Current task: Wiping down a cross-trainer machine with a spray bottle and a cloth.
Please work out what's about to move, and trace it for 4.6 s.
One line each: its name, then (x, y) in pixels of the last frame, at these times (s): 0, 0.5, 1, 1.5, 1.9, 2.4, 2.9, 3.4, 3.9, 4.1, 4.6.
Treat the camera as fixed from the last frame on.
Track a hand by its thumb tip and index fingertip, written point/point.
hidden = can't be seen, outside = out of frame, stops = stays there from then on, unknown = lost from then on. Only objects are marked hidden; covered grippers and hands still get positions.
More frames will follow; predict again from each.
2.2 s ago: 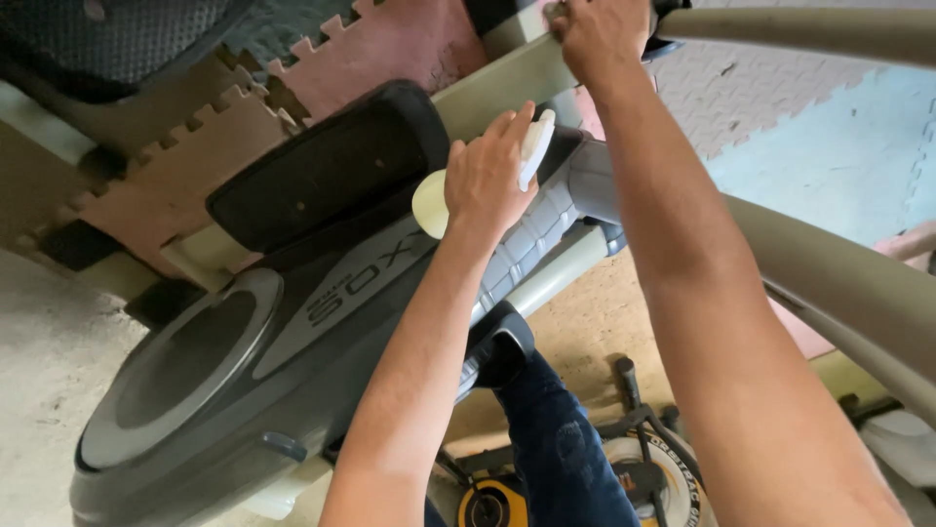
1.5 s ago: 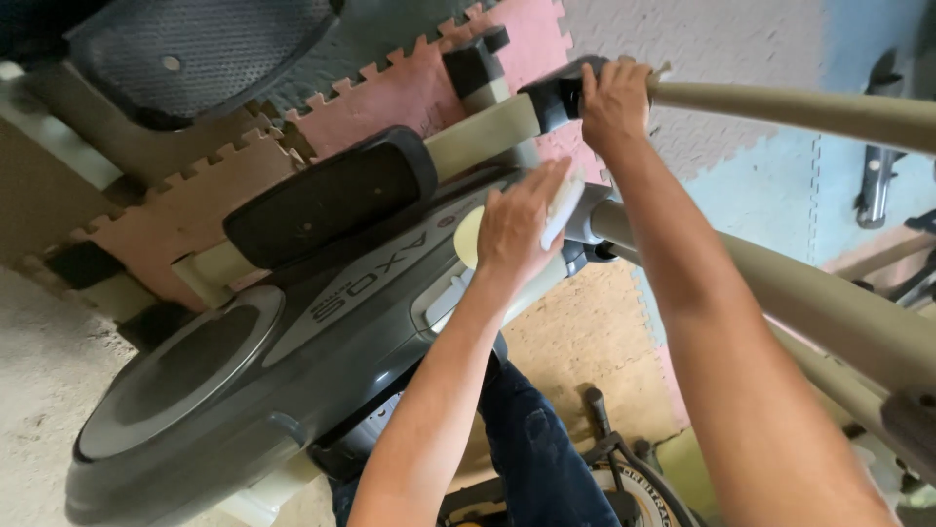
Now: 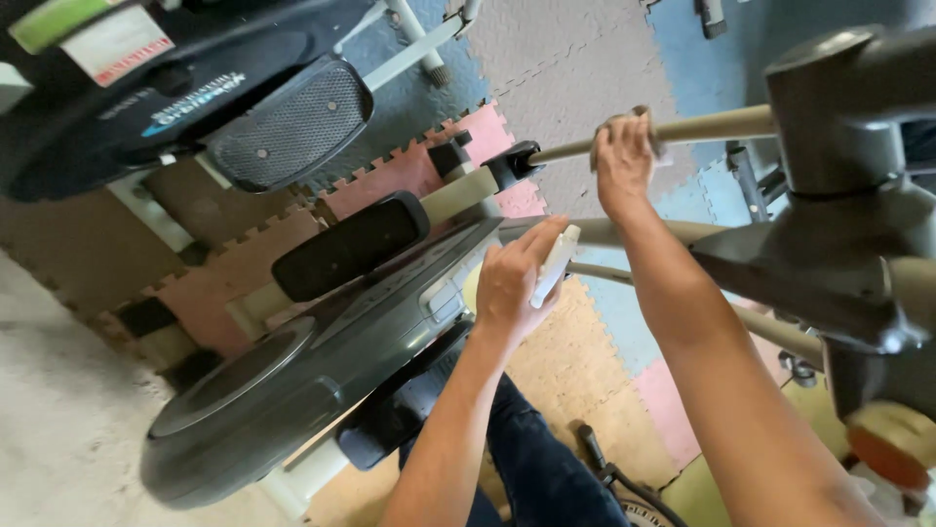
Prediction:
pale yellow spray bottle with white trigger: (526, 275) (594, 363) (676, 419) (723, 429) (753, 437) (777, 473) outside outside hidden hidden hidden
gray-brown cleaning cloth: (632, 135) (707, 146) (872, 185) (799, 193) (741, 139) (785, 192) (919, 434) outside hidden hidden hidden
left hand: (553, 266)/(565, 219) (638, 354)/(671, 305) (734, 406)/(761, 356) (787, 414)/(832, 362) (816, 413)/(869, 358) (837, 447)/(889, 389) outside unknown
right hand: (615, 146)/(608, 127) (684, 177)/(689, 128) (789, 215)/(914, 163) (737, 217)/(836, 168) (703, 178)/(725, 109) (725, 223)/(758, 156) (801, 465)/(855, 434) outside unknown

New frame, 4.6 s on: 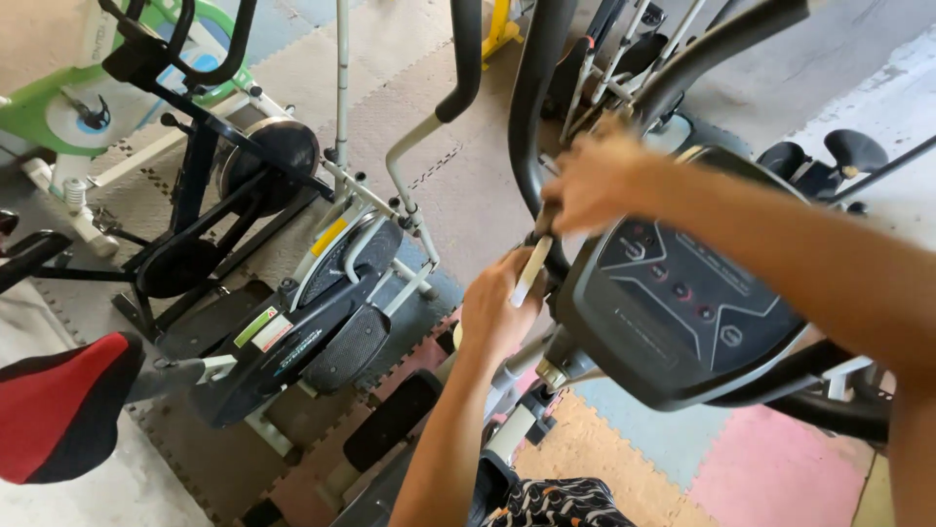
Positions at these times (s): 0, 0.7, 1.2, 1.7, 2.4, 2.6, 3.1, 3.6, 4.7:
pale yellow spray bottle with white trigger: (516, 287) (496, 276) (497, 274) (490, 276) (478, 274) (482, 268) (486, 254) (502, 238) (525, 425)
gray-brown cleaning cloth: (600, 143) (646, 104) (653, 92) (541, 237) (541, 159) (523, 94) (525, 109) (557, 19) (641, 351)
left hand: (540, 275)/(539, 255) (517, 265)/(510, 233) (514, 262)/(514, 229) (504, 266)/(504, 232) (493, 263)/(485, 234) (497, 255)/(491, 229) (503, 241)/(495, 210) (516, 224)/(507, 193) (550, 409)/(544, 369)
right hand: (571, 224)/(558, 204) (575, 184)/(609, 164) (621, 148)/(614, 123) (565, 236)/(540, 225) (557, 205)/(533, 196) (543, 154)/(530, 148) (529, 162)/(521, 162) (565, 98)/(510, 68) (608, 406)/(598, 365)

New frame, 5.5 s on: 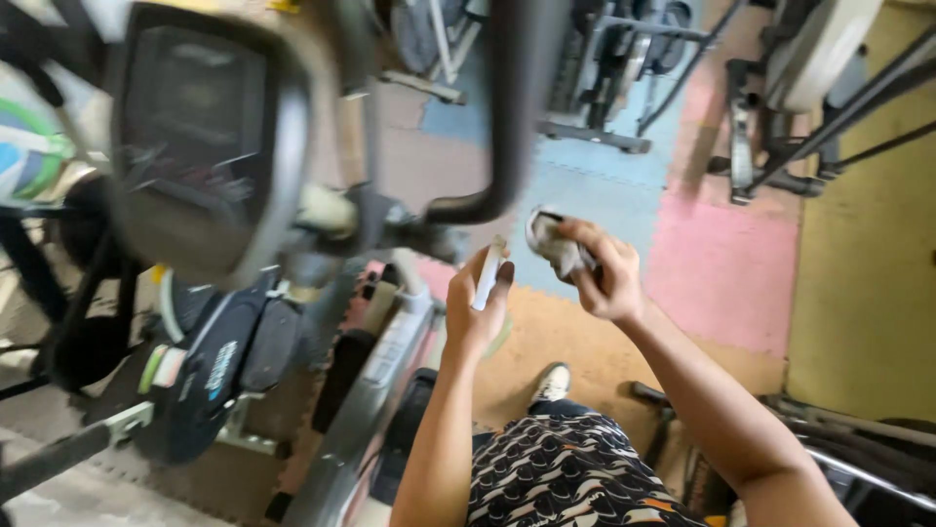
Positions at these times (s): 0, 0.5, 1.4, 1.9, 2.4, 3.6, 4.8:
pale yellow spray bottle with white trigger: (488, 290) (588, 230) (533, 77) (514, 26) (516, 72) (443, 72) (462, 62)
gray-brown cleaning cloth: (556, 244) (652, 183) (555, 5) outside (464, 9) (362, 162) (349, 154)
left hand: (506, 268)/(501, 252) (605, 204)/(592, 190) (539, 52)/(520, 50) (504, 8)/(488, 15) (496, 60)/(483, 77) (424, 85)/(423, 109) (442, 73)/(440, 91)
right hand: (580, 258)/(566, 225) (668, 201)/(656, 166) (571, 11)/outside outside (470, 3)/(451, 8) (373, 162)/(324, 161) (370, 151)/(364, 168)

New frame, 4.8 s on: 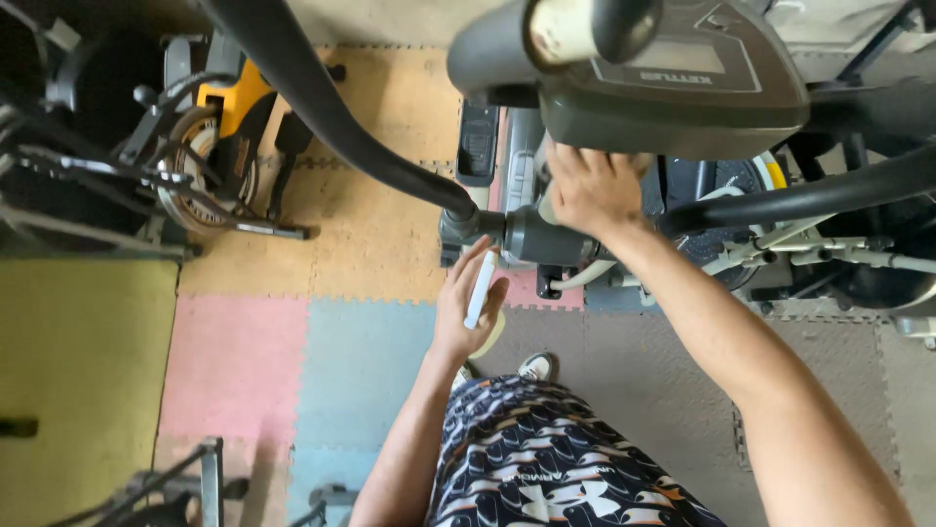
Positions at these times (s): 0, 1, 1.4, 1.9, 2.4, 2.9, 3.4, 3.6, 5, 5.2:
pale yellow spray bottle with white trigger: (483, 303) (425, 268) (425, 273) (418, 279) (414, 275) (406, 267) (428, 276) (460, 276) (689, 273) (688, 275)
gray-brown cleaning cloth: (573, 158) (497, 144) (465, 137) (473, 131) (462, 134) (456, 119) (535, 191) (625, 164) (807, 158) (772, 130)
left hand: (502, 283)/(495, 252) (448, 243)/(444, 207) (444, 242)/(435, 207) (432, 246)/(420, 214) (425, 239)/(415, 208) (417, 236)/(406, 203) (446, 248)/(442, 213) (478, 245)/(476, 212) (717, 249)/(728, 209) (720, 247)/(723, 208)
right hand: (556, 180)/(549, 142) (496, 168)/(502, 129) (467, 133)/(489, 90) (456, 135)/(503, 87) (454, 138)/(508, 96) (443, 131)/(504, 100) (556, 215)/(541, 174) (633, 183)/(620, 150) (800, 165)/(886, 119) (753, 129)/(823, 101)

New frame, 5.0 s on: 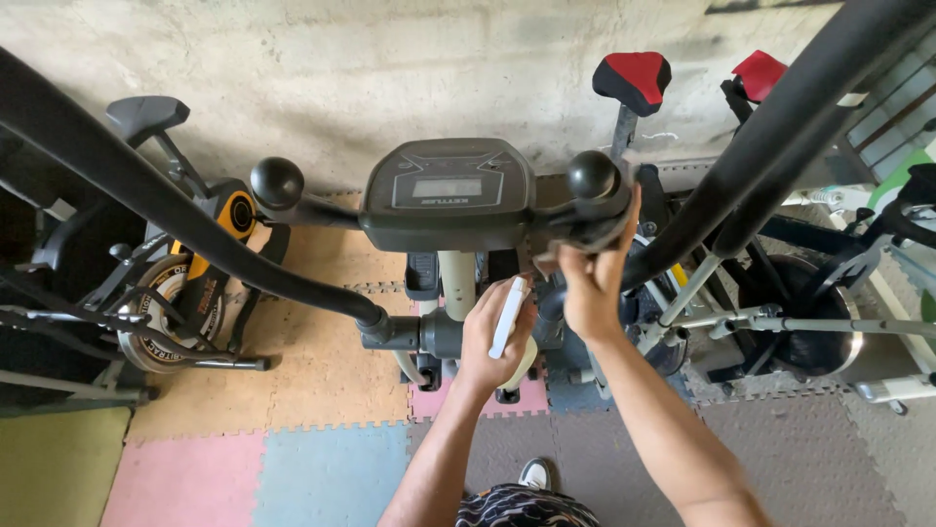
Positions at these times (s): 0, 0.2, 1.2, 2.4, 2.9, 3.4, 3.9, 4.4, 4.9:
pale yellow spray bottle with white trigger: (509, 332) (506, 333) (527, 328) (398, 448) (362, 457) (373, 453) (404, 432) (410, 431) (472, 401)
gray-brown cleaning cloth: (582, 237) (569, 221) (579, 207) (464, 345) (410, 334) (484, 320) (481, 323) (526, 360) (552, 356)
left hand: (527, 310)/(525, 279) (525, 308)/(520, 278) (542, 302)/(534, 275) (407, 424)/(401, 402) (376, 435)/(368, 411) (388, 430)/(383, 407) (420, 414)/(417, 389) (425, 410)/(423, 386) (488, 383)/(485, 358)
right hand: (577, 242)/(622, 206) (557, 222)/(594, 199) (557, 222)/(579, 180) (468, 374)/(449, 344) (410, 357)/(399, 327) (471, 328)/(480, 302) (469, 341)/(483, 311) (528, 367)/(521, 345) (546, 362)/(551, 346)

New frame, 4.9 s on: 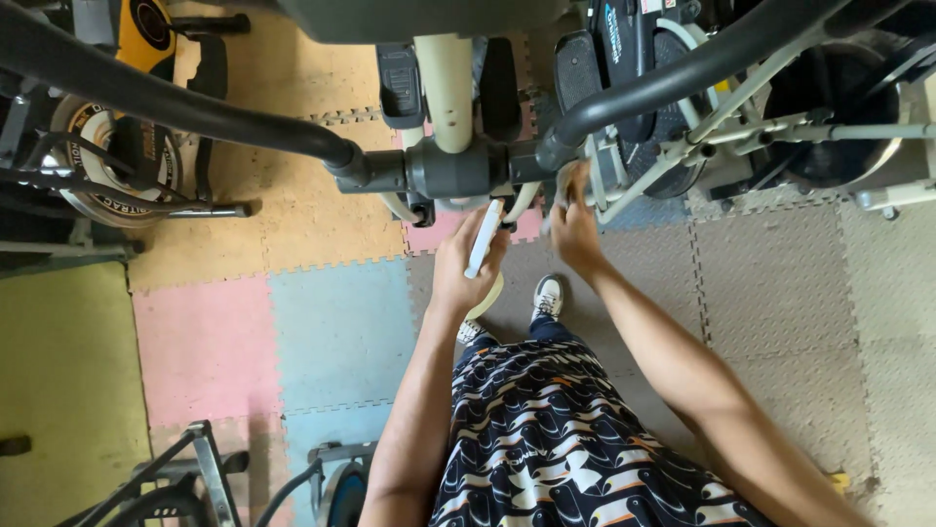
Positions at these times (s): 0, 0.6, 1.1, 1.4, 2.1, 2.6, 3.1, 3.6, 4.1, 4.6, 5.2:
pale yellow spray bottle with white trigger: (484, 256) (547, 217) (503, 229) (485, 235) (544, 193) (595, 192) (642, 175) (668, 172) (627, 188) (492, 233) (305, 286)
gray-brown cleaning cloth: (567, 190) (632, 188) (589, 102) (573, 98) (637, 77) outside (774, 27) (692, 83) (683, 80) (575, 112) (379, 114)
left hand: (502, 234)/(497, 205) (572, 194)/(569, 178) (525, 205)/(516, 174) (507, 211)/(498, 182) (570, 176)/(569, 136) (621, 173)/(629, 128) (674, 144)/(676, 102) (695, 134)/(692, 94) (650, 157)/(644, 119) (507, 208)/(497, 174) (313, 255)/(308, 243)
right hand: (561, 198)/(566, 178) (643, 190)/(635, 168) (555, 173)/(551, 109) (523, 140)/(554, 130) (596, 114)/(614, 87) outside (777, 13)/outside (673, 71)/(726, 23) (650, 94)/(726, 38) (526, 145)/(531, 99) (371, 122)/(382, 88)

